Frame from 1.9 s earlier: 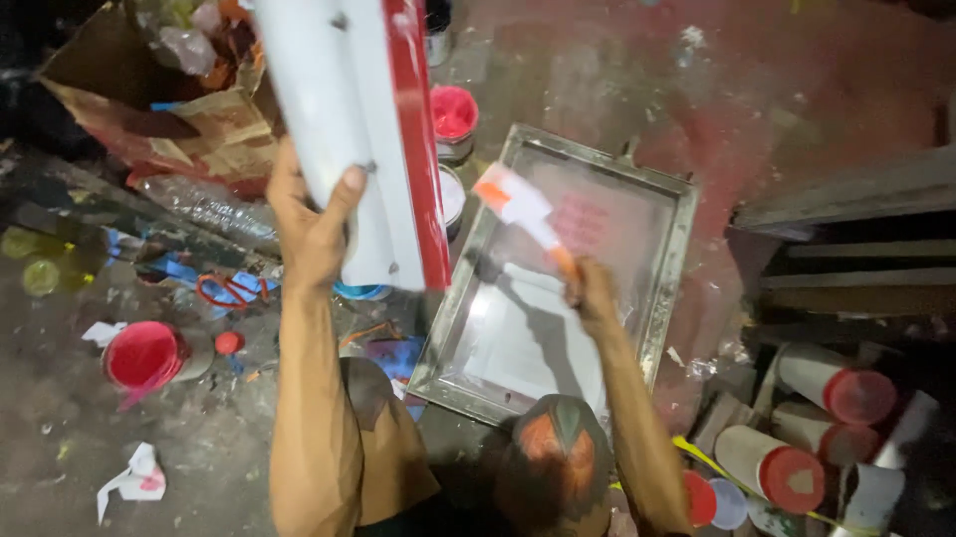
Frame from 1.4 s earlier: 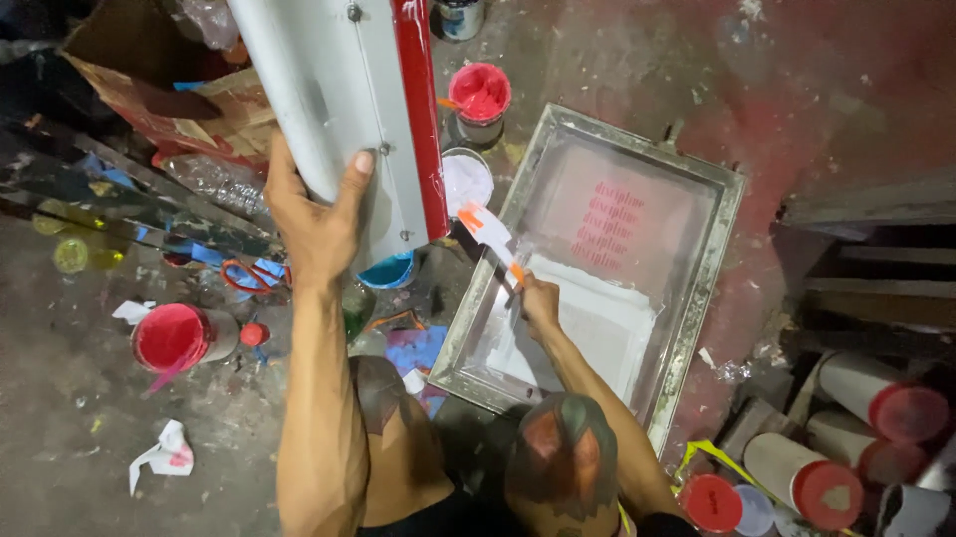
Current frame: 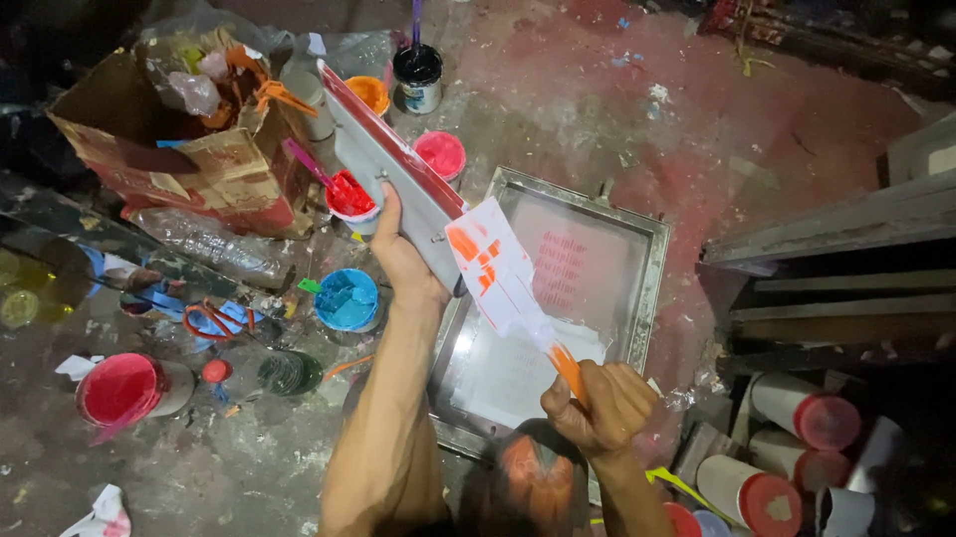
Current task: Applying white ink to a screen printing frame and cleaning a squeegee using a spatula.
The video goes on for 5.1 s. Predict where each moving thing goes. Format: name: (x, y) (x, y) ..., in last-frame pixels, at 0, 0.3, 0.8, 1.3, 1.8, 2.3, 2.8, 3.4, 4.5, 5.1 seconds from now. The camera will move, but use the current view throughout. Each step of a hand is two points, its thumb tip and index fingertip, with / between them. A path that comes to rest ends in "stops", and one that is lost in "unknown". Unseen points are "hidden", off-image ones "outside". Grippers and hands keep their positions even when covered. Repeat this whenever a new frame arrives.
metal squeegee with red blade: (396, 176) (375, 161) (374, 153) (402, 159) (444, 175) (471, 195) (475, 205) (467, 201) (373, 176) (380, 176)
orange spatula coated in white ink: (526, 310) (536, 306) (587, 330) (597, 331) (609, 324) (629, 298) (661, 275) (682, 238) (492, 401) (485, 404)
left hand: (386, 186)/(417, 179) (370, 187)/(400, 165) (369, 190)/(364, 154) (412, 209)/(373, 166) (452, 234)/(412, 175) (471, 248)/(426, 183) (470, 254)/(424, 195) (465, 250)/(422, 199) (387, 200)/(419, 197) (378, 200)/(419, 199)
right hand: (565, 377)/(577, 374) (582, 384)/(590, 384) (654, 418)/(668, 424) (655, 422)/(682, 421) (666, 415)/(688, 422) (696, 390)/(702, 408) (725, 372)/(726, 387) (732, 359)/(725, 343) (561, 462)/(575, 449) (551, 472)/(575, 463)

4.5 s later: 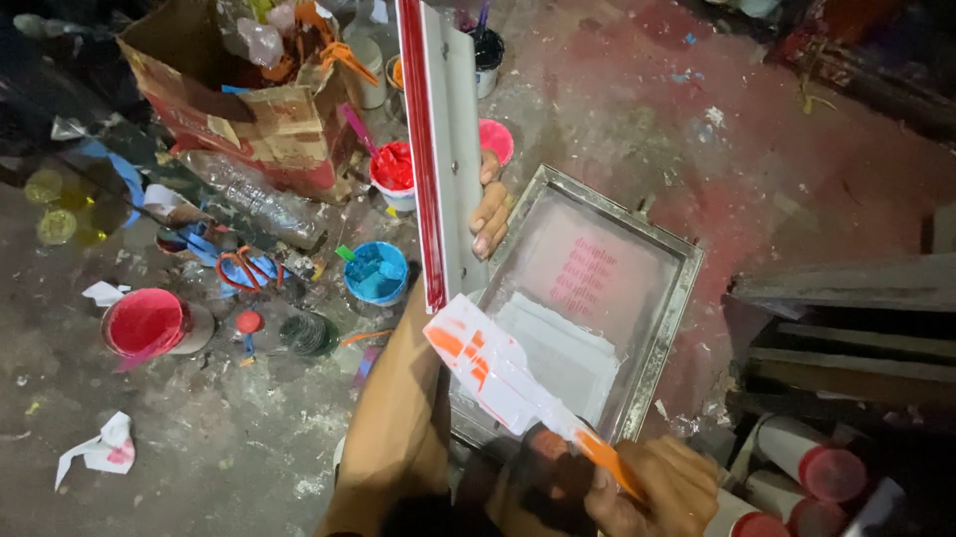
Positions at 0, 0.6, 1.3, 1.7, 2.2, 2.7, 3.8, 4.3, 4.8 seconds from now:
metal squeegee with red blade: (444, 157) (450, 157) (485, 169) (499, 206) (518, 225) (528, 245) (372, 173) (388, 170) (404, 175)
orange spatula coated in white ink: (532, 400) (523, 401) (543, 393) (557, 377) (583, 355) (627, 336) (493, 268) (559, 315) (526, 390)
left hand: (452, 183)/(485, 186) (444, 181)/(482, 187) (482, 205)/(499, 208) (497, 220)/(511, 210) (503, 223)/(521, 233) (512, 239)/(546, 229) (362, 195)/(381, 180) (396, 177)/(437, 187) (418, 174)/(453, 185)
right hand: (600, 473)/(607, 462) (586, 481)/(604, 475) (609, 469)/(621, 483) (619, 463)/(632, 475) (650, 451)/(660, 479) (688, 442)/(689, 457) (517, 292)/(510, 316) (602, 367)/(603, 401) (605, 428)/(602, 483)

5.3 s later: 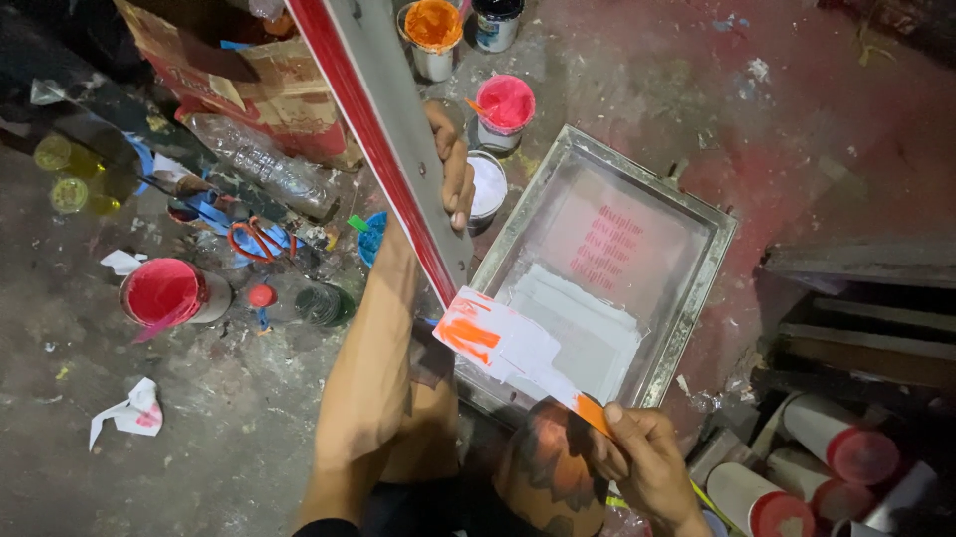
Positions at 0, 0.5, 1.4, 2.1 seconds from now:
metal squeegee with red blade: (391, 142) (412, 146) (470, 176) (494, 219)
orange spatula coated in white ink: (535, 362) (537, 352) (555, 331) (726, 302)
left hand: (411, 143)/(442, 155) (401, 160)/(446, 167) (459, 202)/(483, 211) (472, 231)/(468, 221)
right hand: (611, 407)/(598, 462) (612, 404)/(595, 456) (633, 397)/(608, 451) (740, 405)/(719, 442)

